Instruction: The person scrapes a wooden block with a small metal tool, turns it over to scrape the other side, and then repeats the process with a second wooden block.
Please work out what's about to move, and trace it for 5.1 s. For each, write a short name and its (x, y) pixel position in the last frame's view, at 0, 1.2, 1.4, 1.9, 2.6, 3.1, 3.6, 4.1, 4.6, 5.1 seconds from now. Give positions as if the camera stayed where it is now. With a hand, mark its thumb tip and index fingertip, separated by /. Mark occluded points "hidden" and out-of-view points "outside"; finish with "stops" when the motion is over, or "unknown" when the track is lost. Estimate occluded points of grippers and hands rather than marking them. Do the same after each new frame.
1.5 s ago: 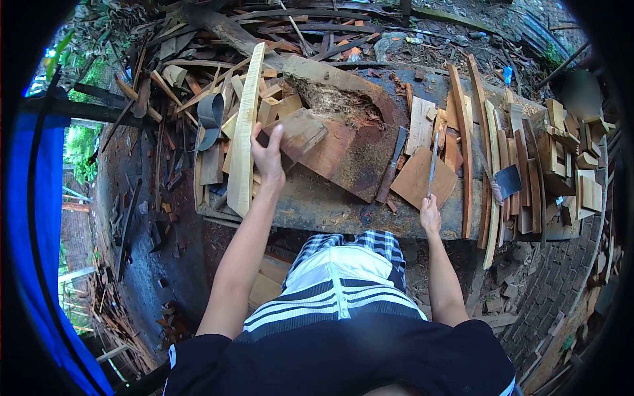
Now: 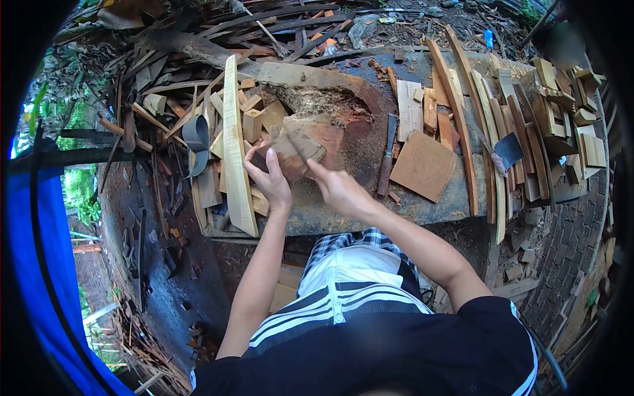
weathered brown wooden block: (294, 152) (284, 162) (286, 160) (288, 161) (297, 164) (297, 166) (297, 165) (294, 167) (298, 169) (302, 165)
thin metal file: (300, 154) (313, 138) (309, 147) (305, 145) (316, 137) (313, 142) (315, 136) (306, 139) (300, 137) (312, 129)
left hand: (268, 149)/(258, 146) (259, 157)/(251, 158) (260, 156)/(252, 158) (262, 151)/(252, 152) (278, 169)/(263, 162) (280, 172)/(266, 164) (282, 172)/(267, 164) (283, 177)/(269, 169) (288, 175)/(272, 166) (292, 175)/(274, 165)
right hand: (321, 180)/(312, 159) (329, 171)/(323, 152) (329, 175)/(324, 156) (329, 176)/(322, 154) (333, 166)/(327, 150) (334, 178)/(327, 160) (334, 167)/(329, 151) (328, 171)/(322, 153) (320, 169)/(314, 153) (327, 157)/(323, 143)

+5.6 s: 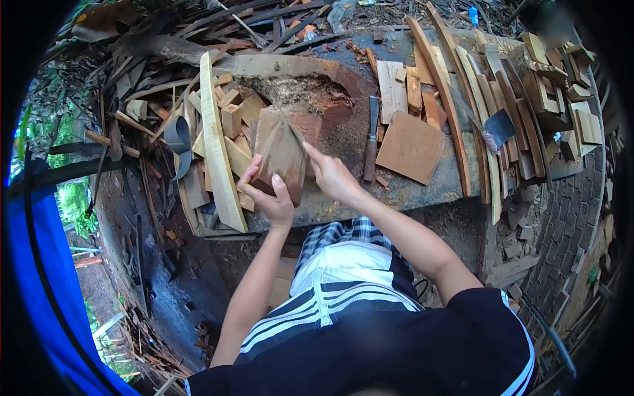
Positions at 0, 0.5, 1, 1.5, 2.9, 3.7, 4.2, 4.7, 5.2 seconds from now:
weathered brown wooden block: (281, 159) (273, 156) (280, 156) (277, 156) (264, 157) (262, 157) (262, 157) (274, 148) (284, 144)
thin metal file: (293, 129) (289, 125) (294, 120) (294, 126) (282, 122) (279, 131) (285, 119) (278, 124) (293, 112)
left hand: (275, 176)/(255, 167) (261, 168)/(245, 158) (270, 175)/(253, 162) (266, 173)/(250, 160) (240, 163)/(232, 158) (234, 164)/(231, 160) (235, 163)/(231, 160) (263, 153)/(249, 142) (286, 156)/(270, 141)
right hand: (314, 154)/(307, 138) (310, 153)/(304, 138) (312, 150)/(308, 134) (313, 154)/(306, 137) (306, 151)/(296, 130) (307, 161)/(299, 141) (304, 148)/(299, 129) (298, 155)/(290, 135) (308, 135)/(302, 120)

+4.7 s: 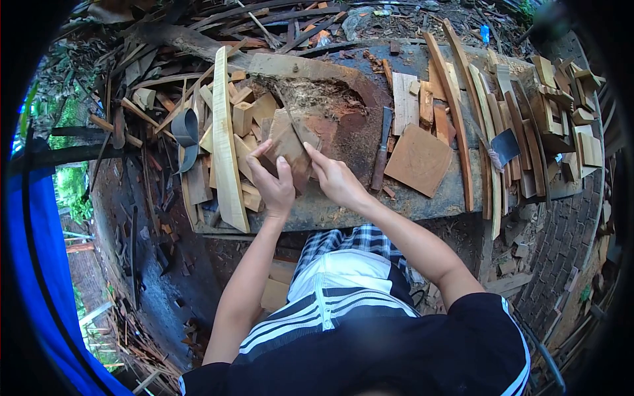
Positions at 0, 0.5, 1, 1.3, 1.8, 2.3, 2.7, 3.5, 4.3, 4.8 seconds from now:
weathered brown wooden block: (292, 153) (304, 151) (307, 157) (306, 158) (306, 157) (301, 159) (301, 159) (293, 162) (283, 164) (278, 165)
thin metal file: (296, 130) (311, 119) (311, 120) (310, 115) (313, 118) (312, 127) (315, 127) (311, 137) (309, 129) (299, 132)
left hand: (281, 158)/(267, 144) (305, 162)/(290, 146) (304, 173)/(291, 156) (299, 175)/(291, 158) (297, 177)/(288, 160) (292, 177)/(281, 161) (288, 177)/(276, 161) (277, 177)/(264, 162) (259, 172)/(250, 164) (251, 173)/(246, 168)
right hand: (315, 162)/(308, 142) (324, 143)/(319, 128) (325, 149)/(322, 132) (321, 144)/(318, 128) (324, 146)/(322, 129) (325, 158)/(322, 139) (328, 160)/(325, 142) (325, 168)/(322, 148) (322, 158)/(319, 139) (318, 169)/(315, 149)

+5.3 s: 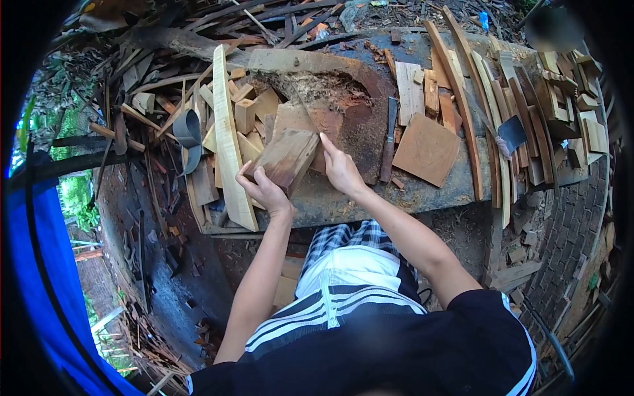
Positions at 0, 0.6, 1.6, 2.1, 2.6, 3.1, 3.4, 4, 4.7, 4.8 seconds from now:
weathered brown wooden block: (284, 161) (292, 173) (318, 146) (305, 172) (293, 168) (294, 167) (294, 165) (294, 162) (300, 160) (301, 160)
thin metal file: (311, 119) (318, 122) (354, 124) (329, 126) (312, 138) (301, 150) (306, 149) (312, 125) (298, 131) (297, 140)
left hand: (256, 169)/(250, 164) (273, 190)/(265, 189) (298, 139)/(275, 132) (285, 186)/(287, 178) (284, 176)/(280, 169) (281, 174)/(278, 167) (283, 173)/(272, 167) (285, 169)/(267, 163) (297, 169)/(272, 160) (298, 171)/(273, 162)
right hand: (326, 152)/(324, 134) (337, 154)/(334, 136) (346, 153)/(360, 138) (341, 138)/(340, 122) (339, 165)/(329, 147) (334, 176)/(325, 158) (337, 174)/(329, 158) (336, 155)/(330, 139) (324, 160)/(316, 144) (324, 162)/(315, 146)

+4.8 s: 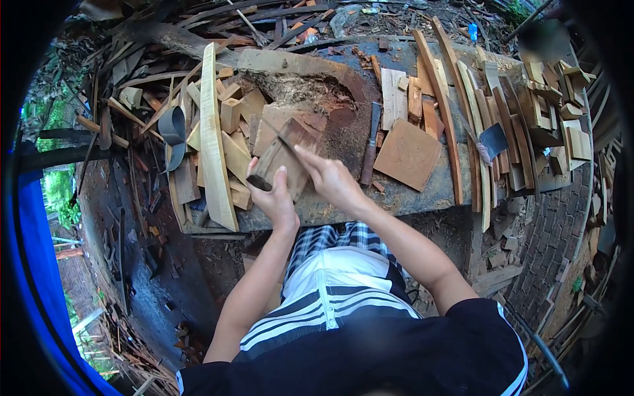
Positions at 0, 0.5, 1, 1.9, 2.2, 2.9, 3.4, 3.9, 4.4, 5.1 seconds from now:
thin metal file: (281, 139) (279, 107) (281, 105) (280, 116) (283, 132) (311, 120) (302, 98) (300, 116) (300, 110) (312, 124)
left hand: (282, 170)/(257, 160) (284, 166)/(259, 155) (289, 166)/(264, 154) (283, 164)/(260, 153) (280, 162)/(257, 154) (288, 165)/(262, 154) (262, 181)/(264, 167) (296, 162)/(278, 149) (305, 155)/(282, 132) (306, 154)/(283, 133)
right hand: (308, 162)/(299, 146) (304, 143)/(298, 130) (307, 138)/(302, 125) (306, 152)/(300, 136) (308, 161)/(302, 146) (326, 155)/(324, 141) (300, 148)/(308, 124) (316, 147)/(312, 129) (319, 151)/(315, 131) (331, 157)/(324, 140)

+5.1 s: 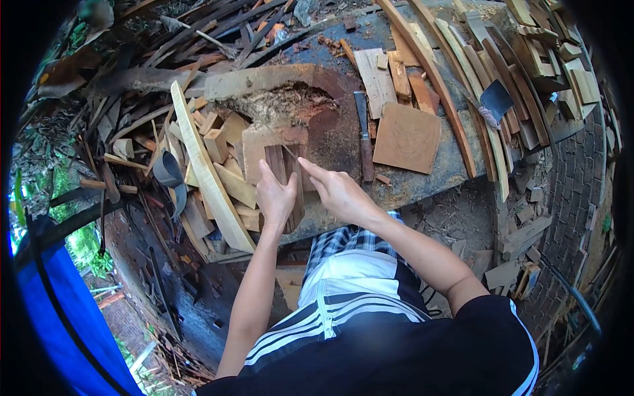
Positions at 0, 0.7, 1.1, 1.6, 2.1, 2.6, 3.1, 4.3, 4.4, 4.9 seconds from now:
thin metal file: (286, 149) (291, 151) (294, 142) (290, 137) (295, 142) (290, 138) (285, 145) (290, 133) (296, 134) (278, 162)
right hand: (314, 179)/(305, 160) (316, 179)/(307, 161) (316, 173)/(308, 155) (313, 168)/(305, 148) (312, 174)/(306, 154) (308, 169)/(304, 149) (304, 177)/(297, 155) (309, 165)/(305, 146) (315, 162)/(310, 145) (308, 196)/(298, 173)

